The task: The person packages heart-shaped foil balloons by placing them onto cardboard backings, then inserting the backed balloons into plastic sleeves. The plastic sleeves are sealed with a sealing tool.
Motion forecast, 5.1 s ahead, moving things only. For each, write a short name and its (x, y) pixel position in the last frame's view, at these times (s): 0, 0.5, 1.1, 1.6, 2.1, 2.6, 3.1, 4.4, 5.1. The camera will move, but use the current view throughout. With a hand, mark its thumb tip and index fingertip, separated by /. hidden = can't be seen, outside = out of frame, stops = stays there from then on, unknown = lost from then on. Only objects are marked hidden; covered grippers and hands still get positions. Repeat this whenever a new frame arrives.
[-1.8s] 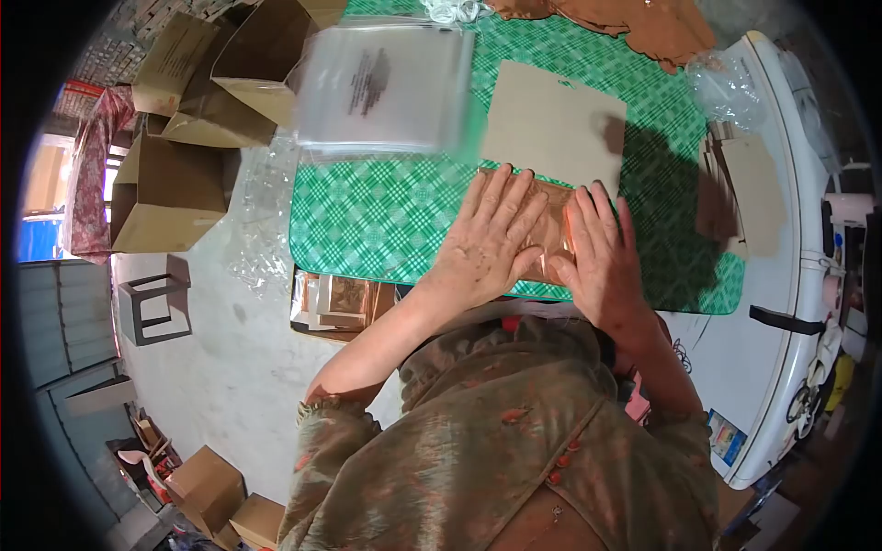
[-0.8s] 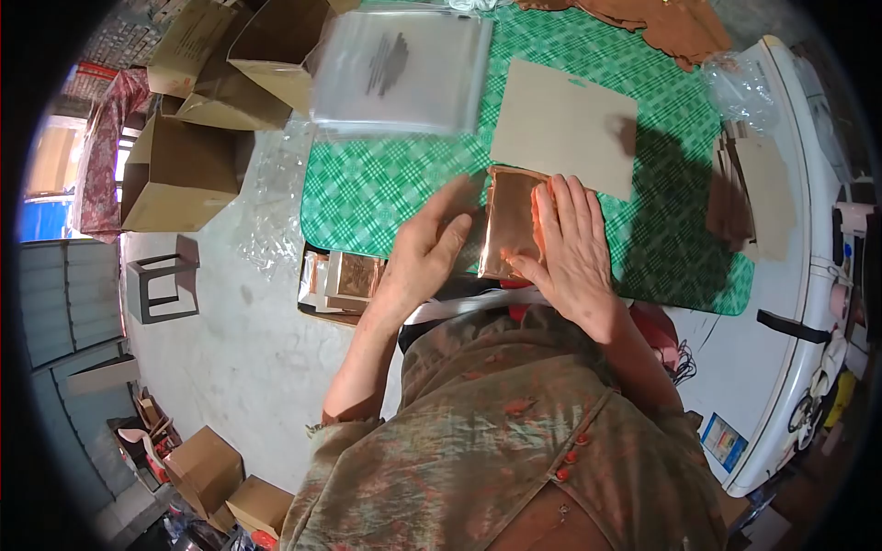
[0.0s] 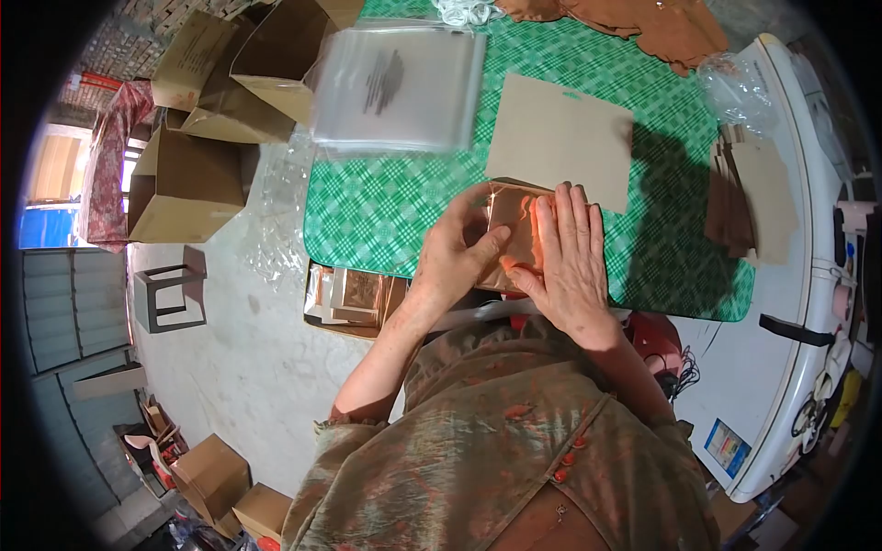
copper foil balloon: (521, 237) (521, 236) (524, 242) (530, 241) (568, 231) (527, 254) (526, 263) (531, 276) (529, 239)
left hand: (505, 233)/(485, 184) (510, 211)/(500, 180) (516, 211)/(497, 208) (529, 233)/(523, 228) (526, 245)/(538, 229) (489, 299)/(508, 235) (474, 306)/(477, 240) (491, 301)/(502, 283) (490, 273)/(482, 273)

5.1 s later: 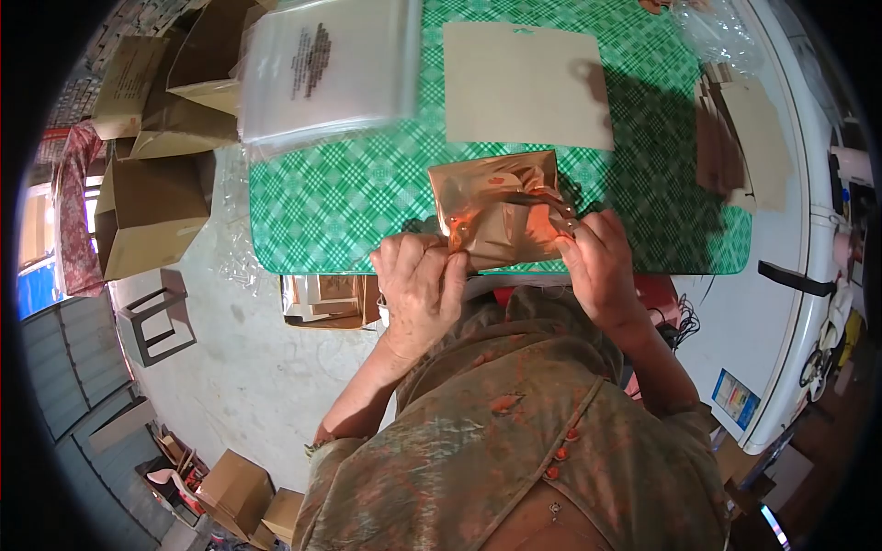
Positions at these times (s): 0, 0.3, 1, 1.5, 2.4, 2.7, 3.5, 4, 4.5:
copper foil balloon: (499, 209) (498, 207) (490, 192) (492, 187) (478, 182) (479, 181) (476, 182) (488, 201) (497, 199)
left hand: (458, 255)/(450, 257) (455, 242)/(446, 251) (531, 297)/(536, 214) (531, 296)/(536, 211) (529, 306)/(546, 232) (530, 308)/(548, 232) (528, 308)/(548, 237) (533, 307)/(549, 234) (512, 280)/(534, 212)
right hand: (561, 244)/(571, 244) (552, 234)/(566, 241) (548, 231)/(565, 236) (545, 242)/(564, 192) (527, 184)/(515, 158) (523, 178)/(508, 152) (516, 200)/(511, 188) (503, 193)/(513, 164) (520, 289)/(545, 196)

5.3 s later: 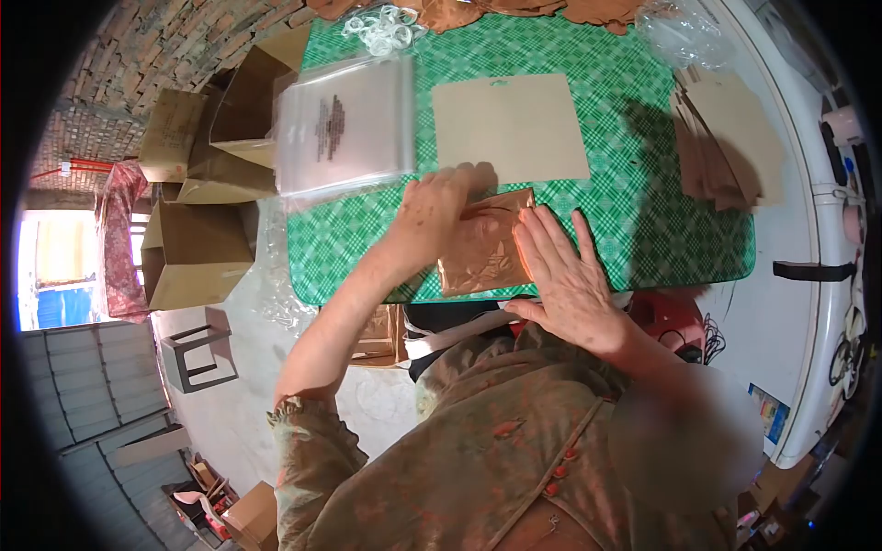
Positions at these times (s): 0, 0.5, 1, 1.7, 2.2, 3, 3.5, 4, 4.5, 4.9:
copper foil balloon: (488, 245) (488, 245) (426, 238) (383, 168) (396, 131) (513, 178) (517, 185) (527, 185) (523, 184) (513, 186)
small white ribbon coil: hidden hidden hidden (400, 23) (492, 115) hidden hidden hidden hidden hidden
left hand: (490, 223)/(482, 180) (492, 250)/(492, 208) (412, 242)/(410, 240) (380, 185)/(390, 166) (380, 138)/(393, 120) (511, 214)/(506, 194) (497, 176)/(494, 131) (533, 203)/(530, 154) (530, 200)/(528, 155) (495, 176)/(486, 121)
right hand: (512, 309)/(524, 227) (512, 309)/(523, 227) (515, 190)/(511, 139) (407, 29)/(406, 17) (496, 107)/(507, 105) (557, 160)/(561, 152) (559, 176)/(560, 151) (572, 170)/(559, 146) (532, 211)/(536, 146) (526, 219)/(537, 147)

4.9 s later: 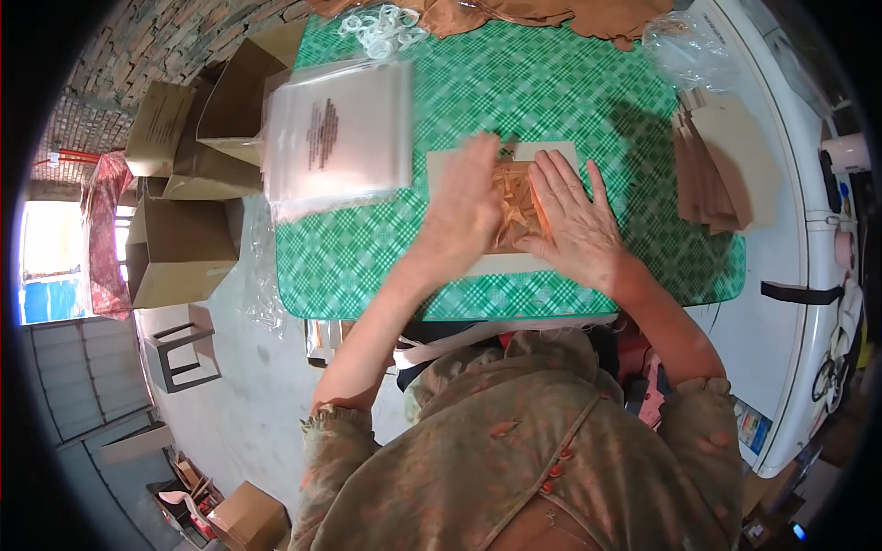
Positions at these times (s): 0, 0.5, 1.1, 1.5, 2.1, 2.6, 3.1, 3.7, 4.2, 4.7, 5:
copper foil balloon: (513, 207) (514, 214) (542, 266) (542, 276) (528, 277) (552, 264) (627, 288) (617, 273) (619, 247) (630, 255) (607, 237)
cardboard backing card: (507, 209) (507, 209) (528, 267) (535, 280) (534, 277) (560, 259) (631, 284) (622, 269) (625, 243) (637, 252) (614, 236)
clear plastic sleeve: hidden hidden hidden hidden (332, 138) (398, 140) (487, 176) (487, 170) (482, 170) (479, 167) (475, 166)
left hand: (496, 197)/(490, 139) (507, 195)/(521, 152) (523, 256)/(524, 208) (529, 275)/(524, 223) (381, 144)/(367, 143) (431, 179)/(418, 174) (515, 261)/(509, 244) (512, 247)/(506, 234) (513, 249)/(505, 233) (513, 248)/(508, 228) (513, 249)/(507, 225)
right hand: (523, 239)/(538, 167) (525, 238)/(538, 168) (556, 355)/(548, 348) (545, 319)/(517, 325) (545, 311)/(516, 310) (570, 303)/(540, 305) (632, 322)/(599, 314) (625, 306)/(597, 300) (629, 277)/(603, 274) (647, 287)/(622, 285) (626, 262)/(602, 260)

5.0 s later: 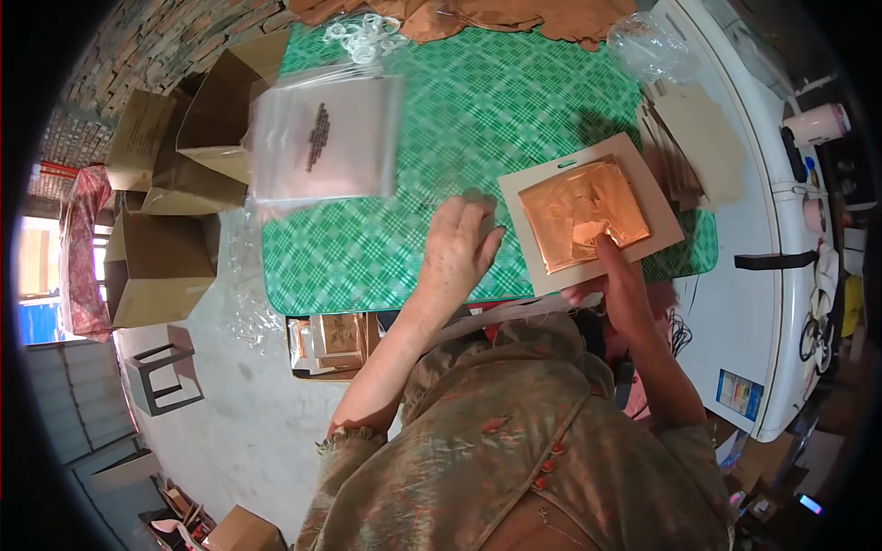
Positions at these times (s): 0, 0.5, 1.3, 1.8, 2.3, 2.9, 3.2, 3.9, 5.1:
copper foil balloon: (584, 214) (623, 234) (606, 231) (597, 244) (553, 278) (558, 281) (558, 279) (514, 258) (474, 238)
cardboard backing card: (590, 215) (630, 233) (614, 229) (604, 243) (559, 270) (563, 275) (560, 272) (525, 246) (487, 234)
clear plastic sleeve: (459, 156) (461, 154) (460, 155) (459, 155) (461, 162) (464, 164) (464, 164) (461, 158) (477, 152)
left hand: (497, 231)/(491, 208) (498, 220)/(491, 202) (493, 219)/(490, 214) (492, 215)/(485, 207) (502, 227)/(492, 221) (512, 232)/(504, 228) (516, 234)/(511, 223) (507, 225)/(500, 213) (415, 244)/(421, 223)
right hand: (604, 234)/(581, 236) (643, 256)/(616, 252) (624, 254)/(602, 248) (614, 270)/(594, 266) (578, 297)/(567, 308) (591, 288)/(585, 319) (589, 283)/(579, 308) (534, 280)/(517, 296) (652, 48)/(654, 52)

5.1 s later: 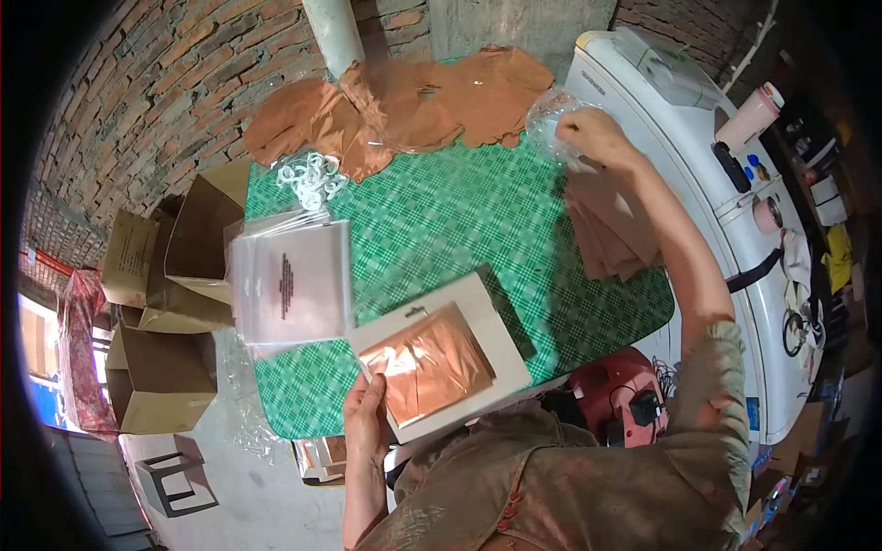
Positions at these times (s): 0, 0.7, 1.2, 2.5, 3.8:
copper foil balloon: (427, 364) (419, 381) (410, 383) (409, 385) (436, 391)
cardboard backing card: (438, 358) (432, 376) (425, 377) (424, 379) (441, 391)
left hand: (378, 378)/(382, 358) (359, 386)/(373, 373) (354, 384)/(368, 377) (351, 385)/(363, 384) (385, 391)/(397, 377)
right hand: (562, 131)/(566, 133) (560, 130)/(559, 128) (476, 177)/(501, 144) (560, 125)/(557, 123) (481, 362)/(490, 352)

